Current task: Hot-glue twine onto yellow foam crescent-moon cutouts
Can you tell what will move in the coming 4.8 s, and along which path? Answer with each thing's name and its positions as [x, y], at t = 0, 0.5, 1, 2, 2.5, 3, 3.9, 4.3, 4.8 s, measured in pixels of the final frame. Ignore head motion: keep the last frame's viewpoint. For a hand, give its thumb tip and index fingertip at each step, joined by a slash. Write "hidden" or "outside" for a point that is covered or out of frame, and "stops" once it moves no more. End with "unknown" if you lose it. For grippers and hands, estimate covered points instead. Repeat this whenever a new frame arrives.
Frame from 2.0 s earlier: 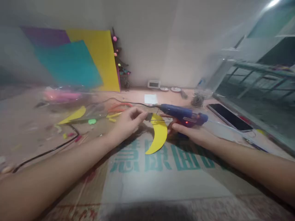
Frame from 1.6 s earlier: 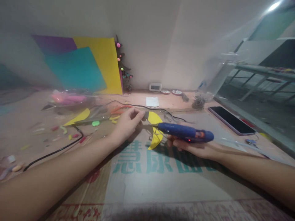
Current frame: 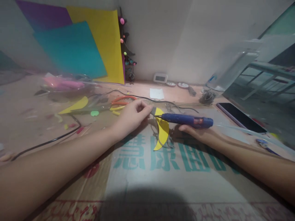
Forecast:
blue hot glue gun: [186, 120] [186, 121] [186, 121] [185, 120] [186, 119] [187, 117] [190, 110] [192, 112] [187, 119]

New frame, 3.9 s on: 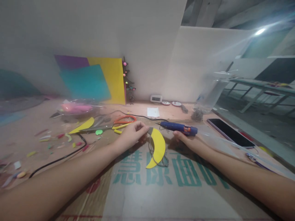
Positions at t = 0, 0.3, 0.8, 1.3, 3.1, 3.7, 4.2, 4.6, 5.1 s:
blue hot glue gun: [178, 128] [180, 130] [177, 135] [176, 138] [181, 123] [166, 105] [161, 107] stops
yellow foam crescent with dark tip: [159, 145] [157, 145] [157, 145] [156, 146] [157, 147] [157, 145] [162, 142] [165, 126] [155, 109]
length of twine: [162, 163] [161, 162] [160, 162] [161, 163] [162, 163] [161, 162] [161, 163] [159, 154] [161, 126]
left hand: [150, 127]/[146, 131] [150, 125]/[145, 129] [149, 125]/[144, 129] [149, 126]/[144, 130] [150, 127]/[145, 131] [152, 126]/[146, 130] [152, 126]/[148, 128] [148, 122]/[146, 124] [141, 117]/[139, 119]
right hand: [173, 131]/[179, 140] [174, 134]/[180, 143] [170, 139]/[175, 142] [169, 142]/[175, 143] [175, 125]/[178, 136] [166, 108]/[168, 111] [162, 110]/[164, 109] [173, 116]/[167, 116] [154, 148]/[148, 132]

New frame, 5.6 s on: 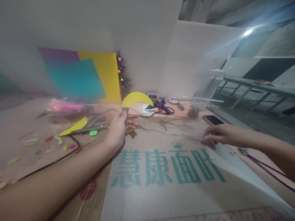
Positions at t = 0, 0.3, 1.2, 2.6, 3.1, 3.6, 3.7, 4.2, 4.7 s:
yellow foam crescent with dark tip: [137, 97] [156, 106] [156, 133] [159, 140] [160, 146] [162, 145] [162, 145] [163, 147] [166, 145]
length of twine: [163, 125] [162, 125] [164, 124] [156, 125] [189, 127] [191, 126] [190, 126] stops
left hand: [128, 111]/[129, 114] [139, 114]/[138, 117] [143, 122]/[141, 123] [146, 127]/[143, 128] [149, 129]/[146, 132] [151, 129]/[146, 132] [150, 130]/[146, 132] [151, 131]/[148, 134] [152, 130]/[149, 132]
right hand: [202, 139]/[204, 140] [166, 136]/[161, 121] [172, 129]/[168, 131] [158, 122]/[157, 123] [157, 122]/[157, 123] [158, 122]/[157, 123] [157, 122]/[157, 124] [157, 123]/[156, 124] [159, 121]/[154, 118]

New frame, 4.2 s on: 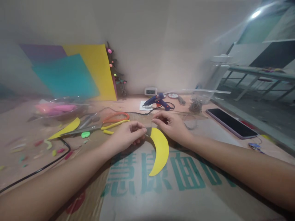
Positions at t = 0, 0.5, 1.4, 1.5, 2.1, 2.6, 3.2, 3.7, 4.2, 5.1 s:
yellow foam crescent with dark tip: [162, 147] [164, 144] [161, 143] [161, 143] [161, 141] [163, 144] [164, 145] [161, 137] stops
left hand: [147, 129]/[144, 132] [148, 128]/[145, 130] [149, 128]/[146, 130] [149, 128]/[146, 131] [148, 123]/[144, 129] [148, 126]/[144, 132] [148, 128]/[147, 130] [144, 122]/[142, 124] [146, 122]/[142, 127] [146, 123]/[142, 128]
right hand: [153, 120]/[153, 121] [156, 118]/[150, 114] [153, 126]/[157, 134] [153, 127]/[157, 135] [153, 125]/[157, 133] [152, 127]/[147, 117] [152, 123]/[149, 125] [153, 127]/[157, 131] [155, 123]/[158, 129] [155, 124]/[157, 128]

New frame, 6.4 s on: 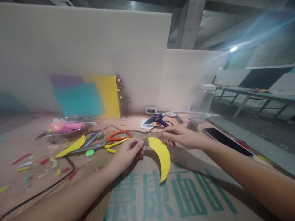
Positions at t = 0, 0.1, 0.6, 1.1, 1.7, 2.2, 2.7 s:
yellow foam crescent with dark tip: [164, 155] [164, 155] [158, 154] [160, 158] [162, 161] stops
length of twine: [172, 143] [173, 146] [186, 141] stops
left hand: [145, 141]/[142, 149] [145, 141]/[142, 149] [145, 141]/[143, 145] [145, 143]/[144, 149] [145, 145]/[143, 140] [144, 144]/[146, 144] [146, 146]/[147, 143]
right hand: [160, 135]/[160, 141] [160, 137]/[160, 141] [153, 144]/[157, 149] [153, 146]/[155, 150] [154, 147]/[157, 152] stops

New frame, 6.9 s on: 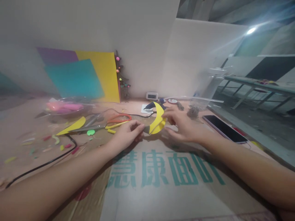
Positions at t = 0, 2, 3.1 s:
length of twine: [171, 127] [178, 120] [177, 122]
right hand: [165, 127]/[161, 118] [177, 110]/[180, 115] unknown

